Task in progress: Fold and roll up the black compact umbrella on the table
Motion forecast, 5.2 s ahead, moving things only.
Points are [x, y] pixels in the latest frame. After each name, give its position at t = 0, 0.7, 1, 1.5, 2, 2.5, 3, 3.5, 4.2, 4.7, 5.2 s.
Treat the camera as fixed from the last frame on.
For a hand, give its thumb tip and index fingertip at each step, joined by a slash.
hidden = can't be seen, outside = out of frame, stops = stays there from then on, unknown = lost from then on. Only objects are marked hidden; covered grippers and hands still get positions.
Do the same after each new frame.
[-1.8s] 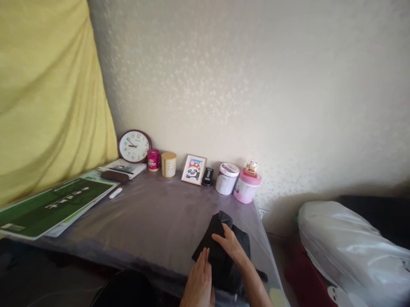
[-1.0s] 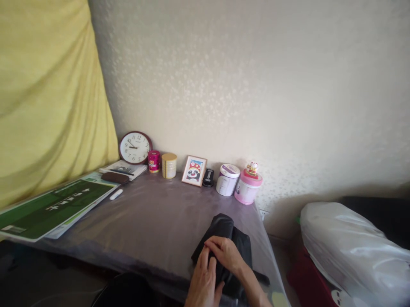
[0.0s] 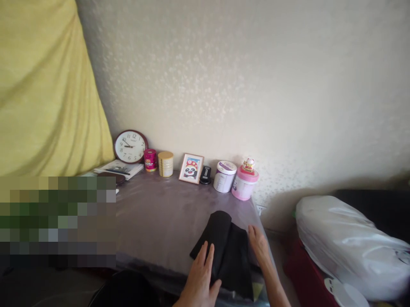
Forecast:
left hand: [213, 283]/[213, 246] [203, 288]/[211, 245] [204, 290]/[211, 246] [204, 291]/[211, 246] [206, 292]/[210, 257] [202, 277]/[204, 260] [210, 281]/[212, 248] [204, 292]/[210, 245] [203, 293]/[209, 245] [201, 284]/[206, 242] [199, 282]/[205, 241]
right hand: [249, 226]/[245, 227] [246, 233]/[244, 242] [239, 230]/[235, 232] [237, 222]/[234, 231] [215, 217]/[216, 215] [209, 220]/[206, 225] [205, 235]/[200, 237] [210, 218]/[206, 221] [227, 225]/[226, 217] [231, 243]/[230, 231] [248, 238]/[243, 237]

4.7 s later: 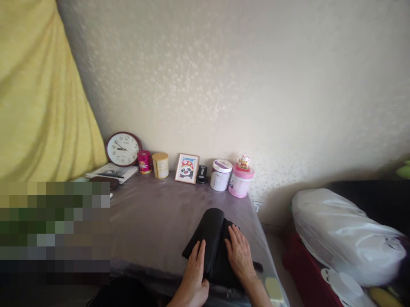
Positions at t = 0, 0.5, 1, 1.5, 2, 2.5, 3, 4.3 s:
right hand: [228, 241]/[228, 229] [245, 235]/[241, 234] [241, 230]/[237, 233] [241, 226]/[239, 233] [241, 230]/[240, 239] [234, 215]/[231, 221] [213, 210]/[212, 211] [212, 210]/[209, 208]

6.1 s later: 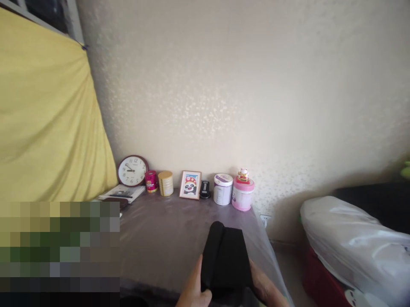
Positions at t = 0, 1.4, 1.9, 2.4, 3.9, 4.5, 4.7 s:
left hand: [203, 295]/[202, 253] [209, 306]/[206, 260] [208, 297]/[208, 269] [208, 287]/[219, 266] outside/[210, 261] outside/[212, 277] [206, 305]/[207, 271]
right hand: [238, 266]/[232, 262] [208, 239]/[210, 233] [205, 241]/[203, 243] [209, 245]/[204, 245] [232, 249]/[231, 245] [208, 244]/[210, 234] [206, 245]/[208, 238]

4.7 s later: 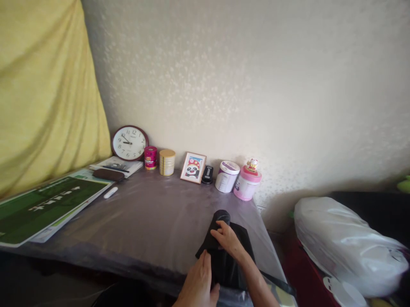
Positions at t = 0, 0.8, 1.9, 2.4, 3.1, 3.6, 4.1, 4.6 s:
left hand: [210, 288]/[212, 255] [218, 275]/[218, 257] [218, 280]/[218, 247] [211, 290]/[216, 248] [208, 291]/[214, 250] [211, 282]/[206, 252] [223, 278]/[217, 254] [219, 281]/[218, 258]
right hand: [212, 231]/[213, 224] [210, 237]/[205, 239] [251, 229]/[246, 232] [243, 242]/[243, 238] [217, 227]/[218, 221] [211, 227]/[210, 235] [211, 230]/[209, 240] [214, 237]/[208, 236]

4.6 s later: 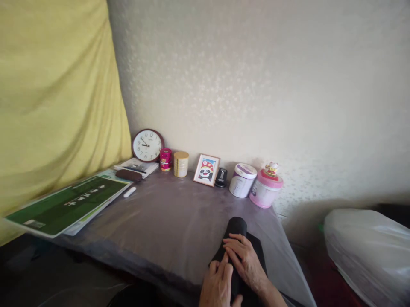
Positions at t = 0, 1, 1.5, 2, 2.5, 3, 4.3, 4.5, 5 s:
left hand: [235, 300]/[234, 272] [234, 294]/[234, 259] [230, 304]/[232, 259] [227, 301]/[228, 257] [227, 299]/[223, 256] [227, 298]/[225, 251] [226, 300]/[221, 258] stops
right hand: [229, 248]/[222, 246] [265, 243]/[259, 243] [253, 248]/[253, 241] [239, 236]/[240, 228] [231, 234]/[232, 225] [227, 235]/[223, 232] [255, 229]/[251, 226] [258, 238]/[254, 237] [244, 240]/[245, 234]

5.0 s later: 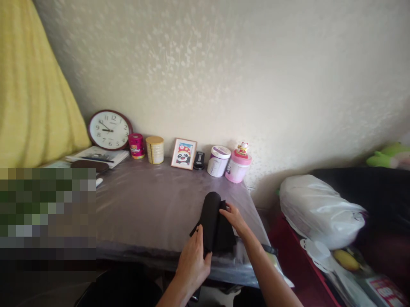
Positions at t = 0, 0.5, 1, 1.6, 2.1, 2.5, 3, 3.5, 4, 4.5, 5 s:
right hand: [220, 209]/[221, 204] [216, 209]/[216, 202] [212, 205]/[211, 201] [212, 207]/[209, 201] [207, 209]/[203, 206] [206, 198]/[200, 201] [235, 196]/[228, 198] [235, 208]/[229, 210] [234, 209]/[229, 211] [229, 210]/[228, 213] [218, 211]/[218, 206]

